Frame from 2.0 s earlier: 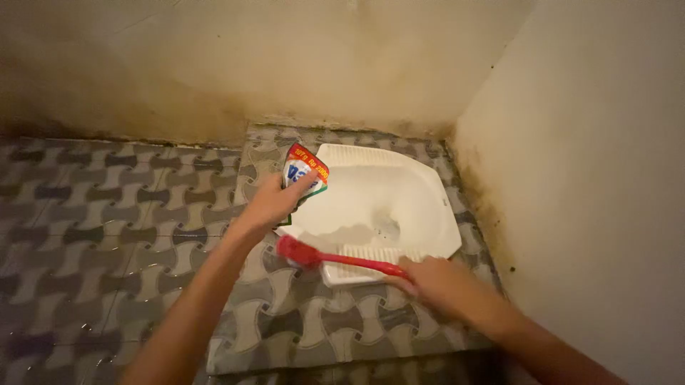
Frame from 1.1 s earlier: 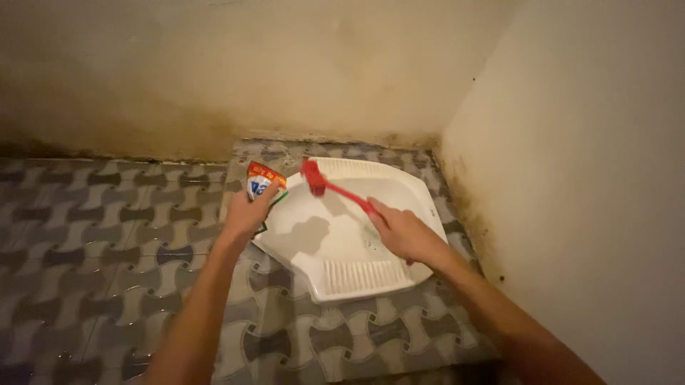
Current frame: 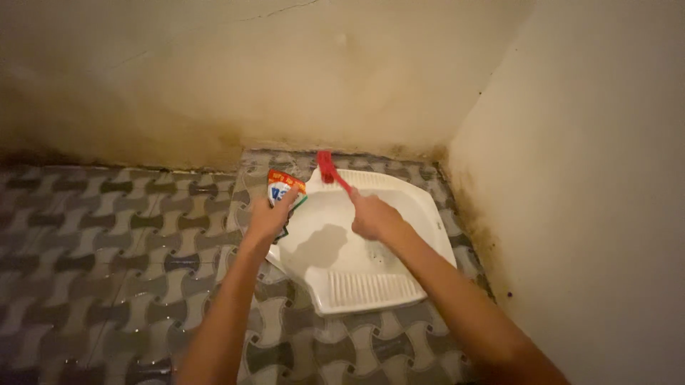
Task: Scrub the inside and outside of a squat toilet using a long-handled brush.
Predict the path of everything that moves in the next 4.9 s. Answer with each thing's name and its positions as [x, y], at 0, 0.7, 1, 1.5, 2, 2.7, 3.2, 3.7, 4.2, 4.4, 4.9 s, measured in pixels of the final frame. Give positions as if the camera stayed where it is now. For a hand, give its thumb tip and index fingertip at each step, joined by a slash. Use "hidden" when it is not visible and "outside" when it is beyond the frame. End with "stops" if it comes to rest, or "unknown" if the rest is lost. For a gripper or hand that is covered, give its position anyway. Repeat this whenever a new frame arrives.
red long-handled toilet brush: [339, 180] [350, 179] [343, 194] [334, 192] [336, 194] [339, 188] [340, 194] [338, 194] [336, 193] [343, 185] [344, 190]
colorful detergent pouch: [284, 199] [285, 205] [287, 202] [288, 203] [286, 203] [293, 205] [295, 205] [298, 204] [292, 202] stops
left hand: [295, 190]/[290, 210] [294, 193]/[293, 205] [294, 190]/[296, 200] [296, 189]/[299, 202] [295, 189]/[296, 203] [304, 195]/[302, 212] [306, 197]/[304, 212] [313, 200]/[307, 213] [303, 196]/[297, 214] [302, 195]/[297, 214] [303, 196]/[301, 210]
right hand: [361, 217]/[356, 195] [370, 217]/[362, 190] [376, 236]/[359, 205] [362, 238]/[349, 202] [359, 254]/[351, 208] [363, 233]/[353, 193] [362, 256]/[357, 209] [357, 261]/[355, 213] [351, 264]/[352, 213] [353, 243]/[359, 201] [355, 252]/[357, 205]

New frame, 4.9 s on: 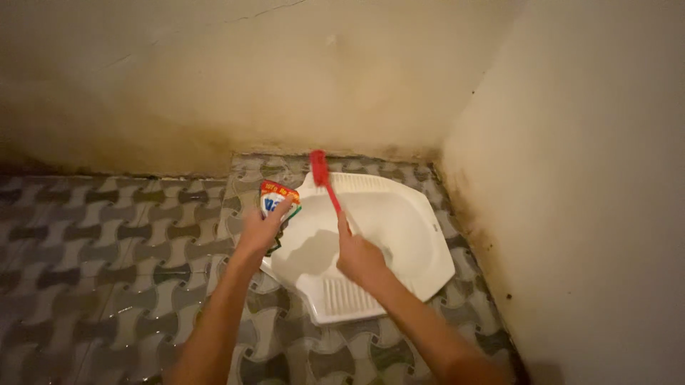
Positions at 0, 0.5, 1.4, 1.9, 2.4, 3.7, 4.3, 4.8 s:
red long-handled toilet brush: [331, 192] [320, 198] [323, 180] [327, 175] [336, 183] [318, 198] [322, 202] [334, 196]
right hand: [345, 255]/[345, 207] [332, 263]/[334, 214] [335, 237]/[338, 190] [332, 228]/[337, 188] [342, 237]/[352, 198] [332, 263]/[331, 218] [338, 265]/[336, 219] [353, 259]/[351, 213]

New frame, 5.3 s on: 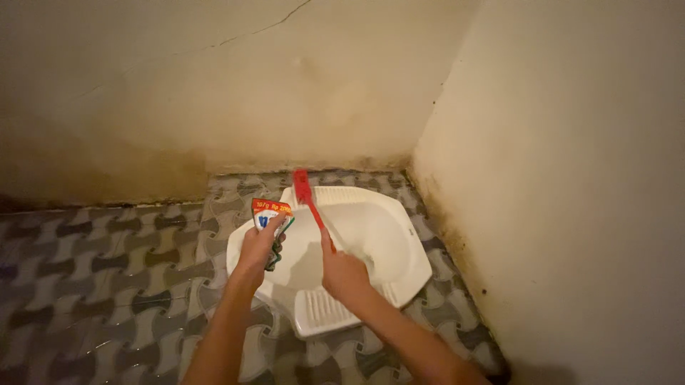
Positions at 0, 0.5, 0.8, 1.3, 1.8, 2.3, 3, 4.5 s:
red long-handled toilet brush: [315, 212] [319, 209] [317, 204] [326, 216] [319, 206] [319, 215] [330, 199] [332, 201]
left hand: [281, 215]/[283, 227] [287, 216]/[288, 229] [291, 217]/[288, 232] [283, 216]/[286, 238] [278, 216]/[278, 241] [275, 216]/[276, 237] [276, 213]/[277, 239] [271, 216]/[273, 243]
right hand: [333, 271]/[330, 227] [334, 265]/[332, 223] [332, 250]/[332, 211] [346, 272]/[343, 227] [337, 264]/[335, 220] [337, 276]/[333, 231] [342, 251]/[343, 211] [345, 253]/[345, 212]

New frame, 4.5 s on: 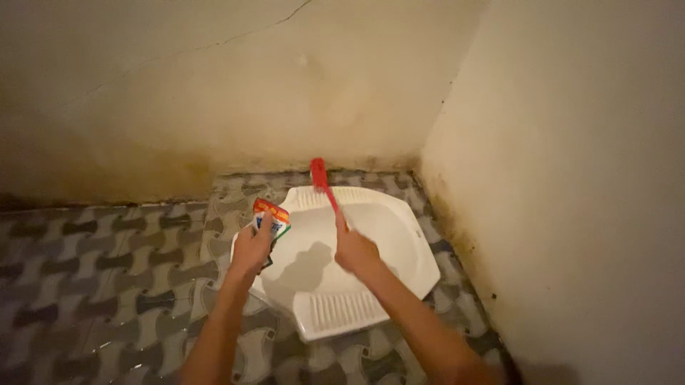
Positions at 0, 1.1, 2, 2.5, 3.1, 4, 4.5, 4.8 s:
red long-handled toilet brush: [331, 197] [332, 191] [327, 213] [317, 207] [321, 201] [315, 211] [316, 208] [316, 193]
right hand: [345, 249]/[344, 208] [340, 244]/[341, 204] [341, 257]/[340, 214] [335, 273]/[331, 224] [335, 263]/[333, 217] [334, 279]/[327, 225] [334, 276]/[331, 223] [330, 279]/[323, 226]

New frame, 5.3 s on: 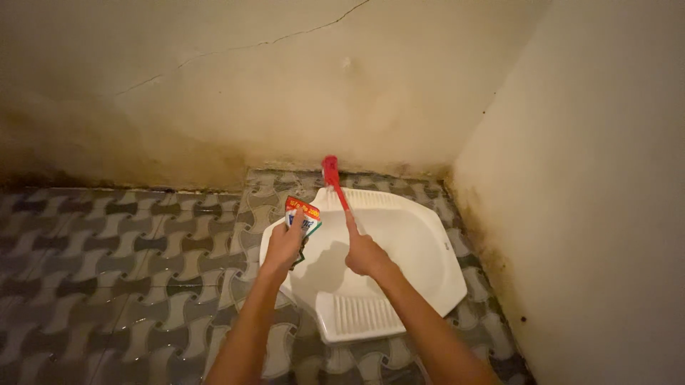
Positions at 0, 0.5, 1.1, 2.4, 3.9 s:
red long-handled toilet brush: [341, 196] [340, 203] [349, 201] [354, 214] [368, 206]
colorful detergent pouch: [301, 224] [303, 227] [302, 225] [308, 226] [318, 228]
left hand: [300, 212]/[304, 238] [302, 214]/[306, 239] [300, 211]/[305, 235] [308, 215]/[308, 242] [318, 217]/[317, 246]
right hand: [353, 259]/[353, 210] [347, 265]/[350, 216] [359, 266]/[360, 219] [368, 277]/[366, 229] [383, 275]/[383, 225]

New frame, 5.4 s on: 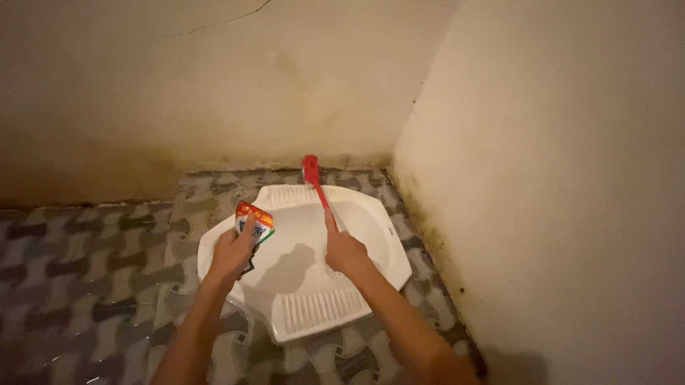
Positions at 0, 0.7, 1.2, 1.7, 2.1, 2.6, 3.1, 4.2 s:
red long-handled toilet brush: [322, 196] [317, 203] [319, 199] [315, 195] [320, 192] [324, 202] [327, 205] [337, 204]
colorful detergent pouch: [253, 229] [260, 230] [261, 231] [267, 229] [268, 231] stops
left hand: [253, 217]/[254, 247] [259, 219]/[260, 248] [259, 220]/[261, 250] [264, 219]/[266, 247] [267, 218]/[269, 247] stops
right hand: [336, 255]/[333, 208] [343, 270]/[333, 221] [342, 255]/[335, 208] [341, 269]/[332, 225] [341, 249]/[334, 205] [342, 247]/[343, 213] [351, 256]/[346, 219] [359, 264]/[354, 218]

